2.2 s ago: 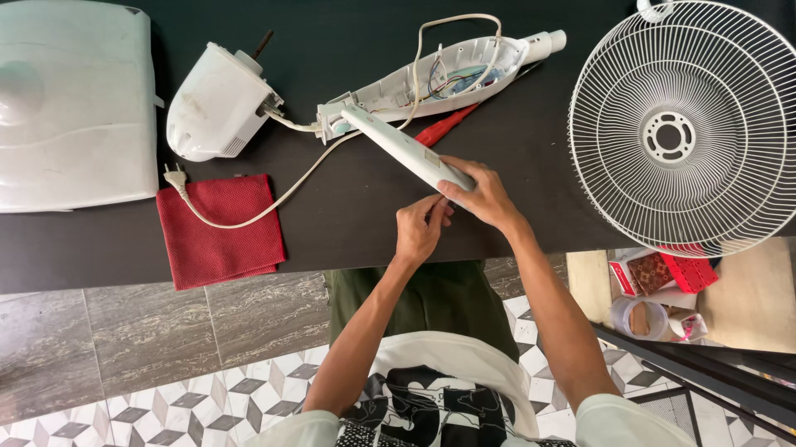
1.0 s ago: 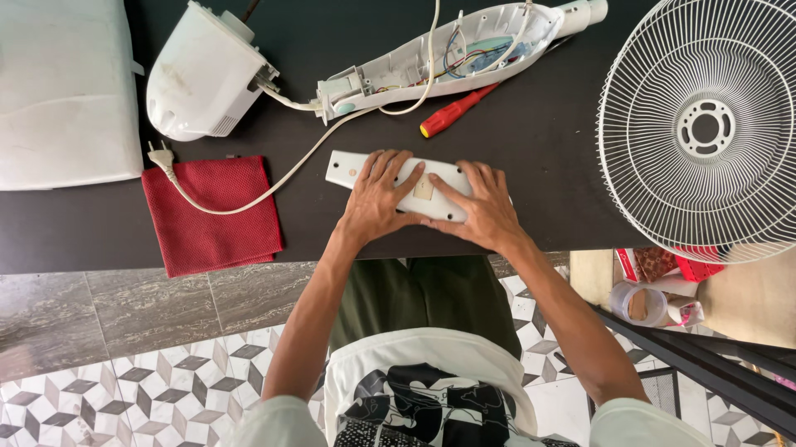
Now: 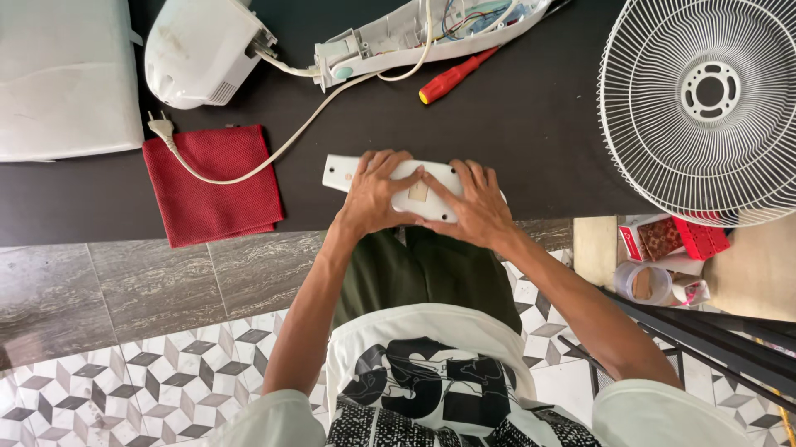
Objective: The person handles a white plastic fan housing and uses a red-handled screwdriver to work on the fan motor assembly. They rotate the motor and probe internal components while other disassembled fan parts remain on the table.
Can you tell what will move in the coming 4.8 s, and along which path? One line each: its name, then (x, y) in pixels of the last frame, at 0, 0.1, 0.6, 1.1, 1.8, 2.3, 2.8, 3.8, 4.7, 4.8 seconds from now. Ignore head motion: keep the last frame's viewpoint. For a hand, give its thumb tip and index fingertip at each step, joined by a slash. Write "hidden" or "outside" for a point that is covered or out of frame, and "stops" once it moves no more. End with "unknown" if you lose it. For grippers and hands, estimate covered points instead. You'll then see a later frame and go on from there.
white plastic housing cover: (410, 189) (412, 203) (413, 207) (411, 206) (444, 140) (446, 128) (463, 116) (428, 162) (460, 132) (450, 142)
left hand: (415, 223)/(421, 173) (414, 235)/(424, 186) (414, 237)/(413, 175) (414, 232)/(411, 174) (450, 214)/(434, 186) (476, 205)/(472, 197) (466, 197)/(465, 187) (391, 187)/(393, 188) (399, 193)/(401, 195) (402, 195)/(403, 196)
right hand: (426, 225)/(425, 175) (429, 240)/(423, 189) (433, 243)/(415, 198) (434, 241)/(414, 199) (501, 173)/(449, 179) (508, 177)/(444, 170) (486, 170)/(460, 145) (442, 210)/(451, 164) (463, 198)/(485, 152) (455, 197)/(471, 153)

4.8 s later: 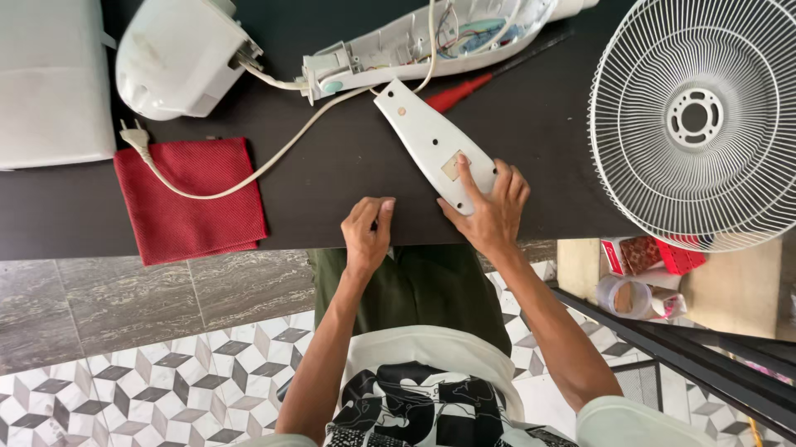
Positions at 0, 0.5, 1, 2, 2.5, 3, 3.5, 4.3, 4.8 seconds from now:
white plastic housing cover: (438, 147) (428, 153) (463, 147) (451, 151) (408, 217) stops
left hand: (389, 199)/(390, 200) (403, 202)/(401, 195) (460, 223)/(462, 205) (462, 229)/(458, 223) (355, 211)/(364, 201) (413, 263)/(395, 188) (405, 240)/(402, 190) stops
right hand: (442, 201)/(460, 158) (444, 210)/(456, 166) (498, 192)/(466, 186) (470, 210)/(465, 168) (440, 265)/(437, 216) (438, 253)/(421, 204) (442, 248)/(436, 186) (438, 249)/(427, 186) (437, 250)/(425, 184)

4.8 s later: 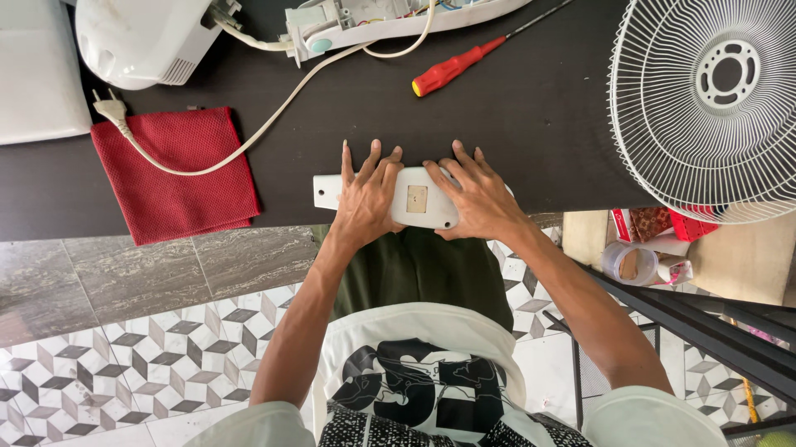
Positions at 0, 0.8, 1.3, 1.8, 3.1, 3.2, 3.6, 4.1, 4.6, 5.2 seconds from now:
white plastic housing cover: (410, 197) (414, 182) (417, 147) (420, 129) (395, 146) (397, 144) (400, 147) (401, 148) (408, 144) (423, 126)
left hand: (400, 223)/(398, 165) (426, 219)/(411, 152) (463, 211)/(457, 197) (455, 200)/(456, 197) (425, 201)/(422, 197) (424, 201)/(423, 198) (425, 202)/(423, 202) (426, 203)/(425, 202) (432, 202)/(427, 202) (431, 197)/(431, 199)
right hand: (440, 233)/(427, 164) (456, 226)/(449, 144) (494, 176)/(432, 173) (488, 195)/(427, 162) (424, 217)/(419, 132) (420, 214)/(421, 132) (421, 205)/(423, 135) (420, 208)/(423, 134) (407, 195)/(425, 131) (415, 178)/(430, 127)

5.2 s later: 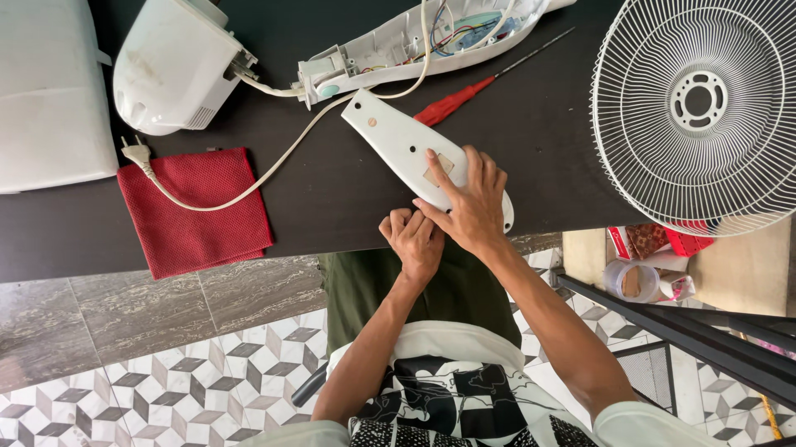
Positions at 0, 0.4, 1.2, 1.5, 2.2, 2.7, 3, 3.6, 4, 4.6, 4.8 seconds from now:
white plastic housing cover: (423, 156) (425, 160) (426, 155) (424, 154) (441, 141) (471, 124) (474, 134) (483, 163) (503, 164) (518, 145) (511, 145)
left hand: (434, 221)/(434, 223) (436, 216)/(435, 220) (436, 215)/(435, 226) (437, 216)/(436, 225) (447, 209)/(445, 200) (463, 205)/(462, 189) (472, 212)/(469, 200) (426, 139)/(427, 120) (453, 174)/(453, 142) (451, 186)/(455, 180) (449, 186)/(455, 181)
right hand: (418, 204)/(429, 156) (420, 203)/(428, 158) (416, 198)/(427, 152) (419, 200)/(426, 153) (437, 181)/(453, 132) (491, 153)/(463, 128) (501, 162)/(448, 151) (520, 190)/(461, 167) (539, 177)/(478, 153) (549, 171)/(500, 148) (542, 177)/(495, 155)

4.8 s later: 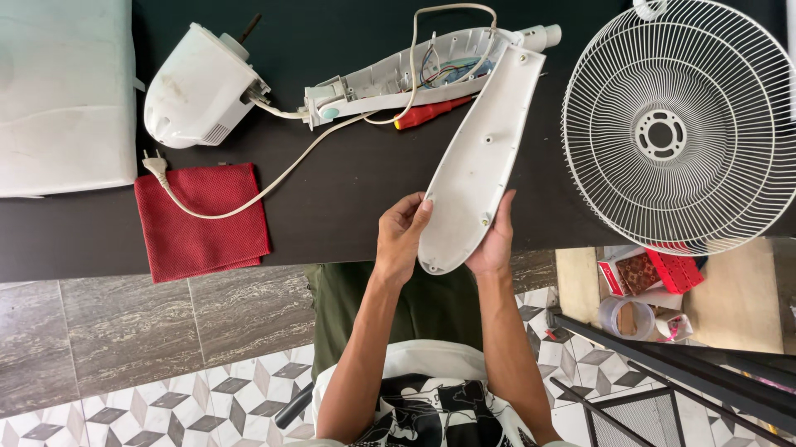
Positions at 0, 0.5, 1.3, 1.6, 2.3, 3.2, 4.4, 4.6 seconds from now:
white plastic housing cover: (480, 163) (468, 170) (482, 110) (457, 12) outside outside stops
red-handled screwdriver: (448, 106) (448, 106) (448, 106) (448, 106) (448, 106) (448, 106) (456, 144) (457, 154)
left hand: (429, 199)/(436, 197) (422, 201)/(430, 208) (358, 115)/(346, 82) (333, 119)/(346, 86) (330, 126)/(342, 93) (330, 129)/(337, 90) (237, 95)/(172, 57) (249, 94)/(167, 38)
right hand: (514, 196)/(473, 176) (500, 200)/(438, 179) (470, 176)/(508, 109) (463, 89)/outside (422, 21)/outside (450, 55)/(447, 42) (419, 168)/(425, 145) (428, 173)/(429, 158)

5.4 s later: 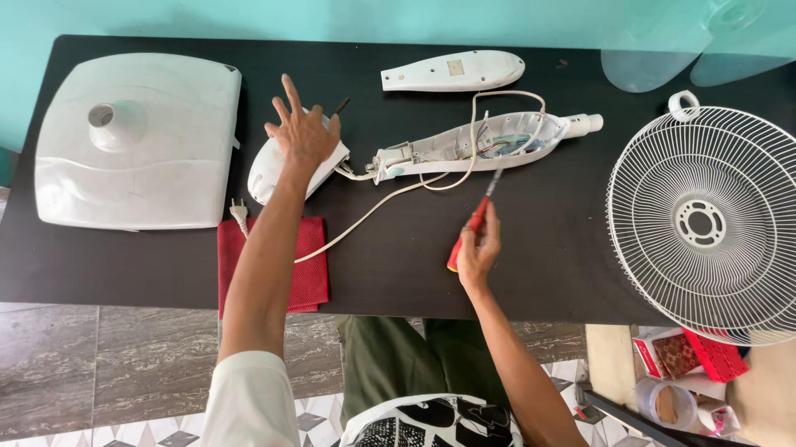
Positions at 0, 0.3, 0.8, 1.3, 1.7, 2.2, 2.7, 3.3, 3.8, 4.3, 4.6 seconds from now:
red-handled screwdriver: (478, 220) (465, 214) (470, 225) (469, 224) (473, 223) (472, 216) (467, 207) (460, 209) (412, 265) (408, 262) (404, 256)
white fan motor assembly: (296, 159) (295, 152) (313, 172) (308, 133) (322, 183) (319, 189) (315, 196) (324, 190) (322, 178) (319, 174) (318, 171)
left hand: (339, 122)/(320, 117) (346, 116)/(338, 115) (322, 120)/(322, 122) (318, 118)/(314, 123) (352, 212)/(346, 210) (358, 240)/(362, 228) (349, 247)/(338, 231) (341, 206)/(315, 162) (327, 173)/(311, 146) (323, 166)/(309, 138) (320, 162)/(307, 135)
right hand: (469, 229)/(488, 202) (458, 226)/(470, 198) (462, 233)/(472, 207) (461, 232)/(467, 212) (464, 229)/(468, 215) (464, 225)/(467, 211) (461, 220)/(461, 207) (453, 222)/(454, 206) (423, 281)/(408, 257) (423, 275)/(402, 257) (425, 270)/(396, 247)

